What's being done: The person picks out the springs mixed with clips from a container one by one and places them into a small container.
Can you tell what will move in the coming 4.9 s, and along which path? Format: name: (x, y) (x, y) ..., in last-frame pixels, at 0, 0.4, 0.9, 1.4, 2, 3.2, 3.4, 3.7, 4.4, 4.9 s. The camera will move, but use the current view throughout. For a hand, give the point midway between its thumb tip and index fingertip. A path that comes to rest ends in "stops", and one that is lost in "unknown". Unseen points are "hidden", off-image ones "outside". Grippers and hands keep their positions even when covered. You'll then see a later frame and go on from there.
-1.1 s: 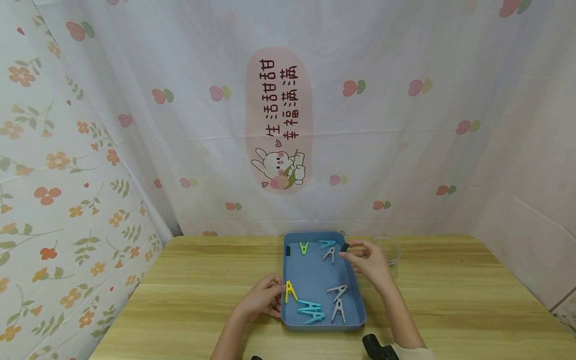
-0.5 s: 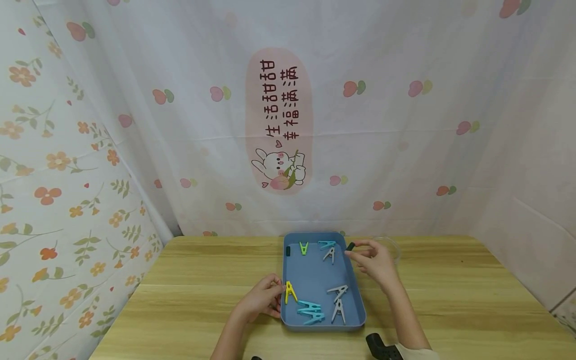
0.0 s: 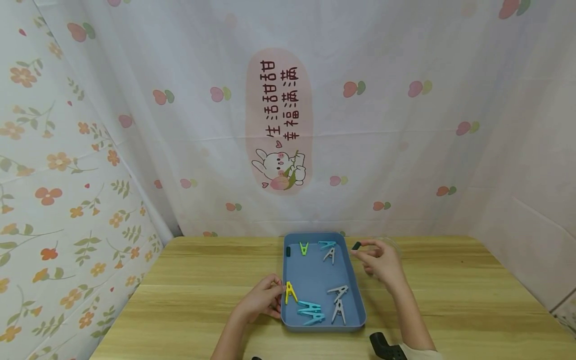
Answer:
small dark green spring: (356, 246) (362, 245) (369, 244) (376, 244) (385, 246) (389, 252) (389, 252) (389, 252) hidden hidden
right hand: (360, 249) (365, 249) (373, 247) (381, 247) (390, 249) (395, 253) (395, 253) (395, 253) (395, 250) (389, 247)

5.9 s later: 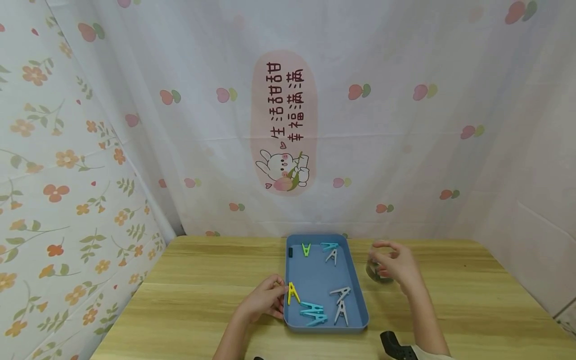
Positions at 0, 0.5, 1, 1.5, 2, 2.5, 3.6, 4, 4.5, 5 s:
right hand: (375, 250) (366, 251) (355, 249) (345, 246) (337, 246) (329, 246) (311, 249) (304, 249) (301, 251) (296, 253)

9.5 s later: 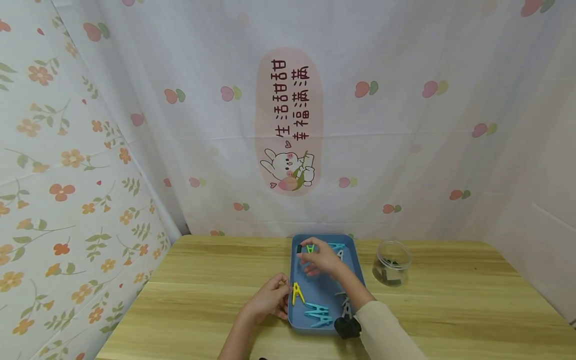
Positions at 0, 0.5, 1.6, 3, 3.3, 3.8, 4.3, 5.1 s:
small dark green spring: (299, 249) (300, 250) (301, 251) (308, 255) (310, 256) (316, 258) (318, 259) (322, 257)
right hand: (302, 252) (302, 252) (303, 255) (311, 258) (314, 259) (320, 261) (323, 262) (326, 260)

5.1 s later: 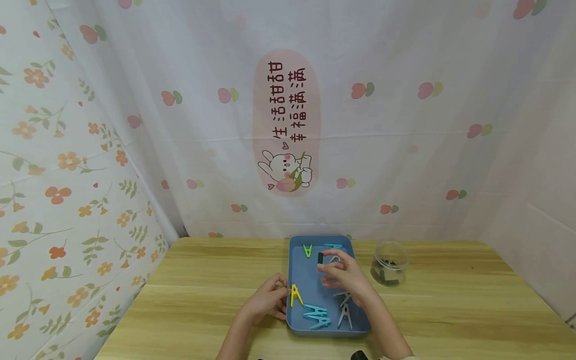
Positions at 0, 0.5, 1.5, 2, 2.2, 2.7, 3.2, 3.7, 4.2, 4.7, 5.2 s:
small dark green spring: (320, 258) (326, 255) (339, 250) (343, 249) (347, 249) (352, 249) (361, 248) (369, 248) (380, 248) (386, 249) (390, 251)
right hand: (324, 261) (330, 258) (344, 253) (349, 252) (351, 252) (357, 252) (366, 251) (375, 250) (385, 250) (391, 252) (395, 253)

